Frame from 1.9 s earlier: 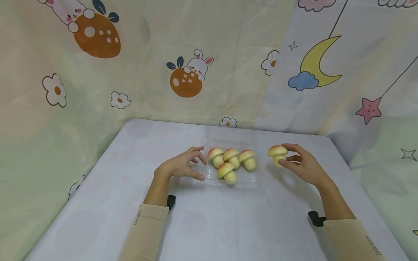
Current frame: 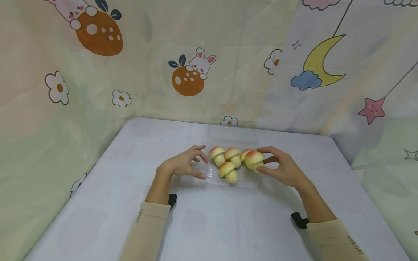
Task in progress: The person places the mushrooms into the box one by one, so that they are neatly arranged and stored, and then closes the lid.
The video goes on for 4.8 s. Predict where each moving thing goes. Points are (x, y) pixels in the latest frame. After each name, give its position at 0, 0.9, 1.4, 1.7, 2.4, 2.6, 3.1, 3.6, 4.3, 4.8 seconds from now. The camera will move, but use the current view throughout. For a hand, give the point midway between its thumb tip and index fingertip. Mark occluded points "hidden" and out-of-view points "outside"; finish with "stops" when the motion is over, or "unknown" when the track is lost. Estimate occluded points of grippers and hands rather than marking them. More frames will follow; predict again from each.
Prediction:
yellow toy mushroom with red-tipped cap: (254, 160) (249, 166) (247, 169) stops
right hand: (259, 161) (253, 168) (250, 171) (249, 171) (249, 168) (250, 164) (259, 149) (260, 136) (262, 129) (268, 115)

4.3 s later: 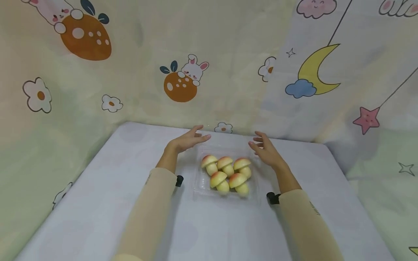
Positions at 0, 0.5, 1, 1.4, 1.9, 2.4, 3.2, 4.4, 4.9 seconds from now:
left hand: (208, 131) (201, 104) (204, 119) (203, 134) (204, 133) (202, 123) (199, 126) (195, 184) (192, 193)
right hand: (255, 137) (261, 123) (260, 121) (251, 135) (249, 137) (254, 131) (269, 133) (263, 187) (259, 196)

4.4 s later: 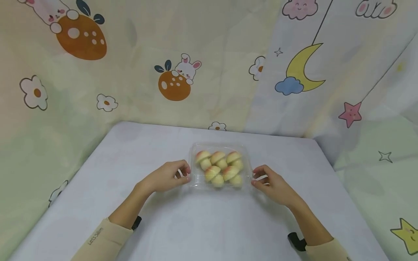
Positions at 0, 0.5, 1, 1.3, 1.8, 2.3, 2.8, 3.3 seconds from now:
left hand: (190, 178) (187, 186) (191, 182) (192, 181) (192, 179) (192, 178) (190, 170) (186, 151)
right hand: (255, 178) (251, 188) (251, 185) (251, 183) (249, 181) (250, 179) (252, 175) (255, 166)

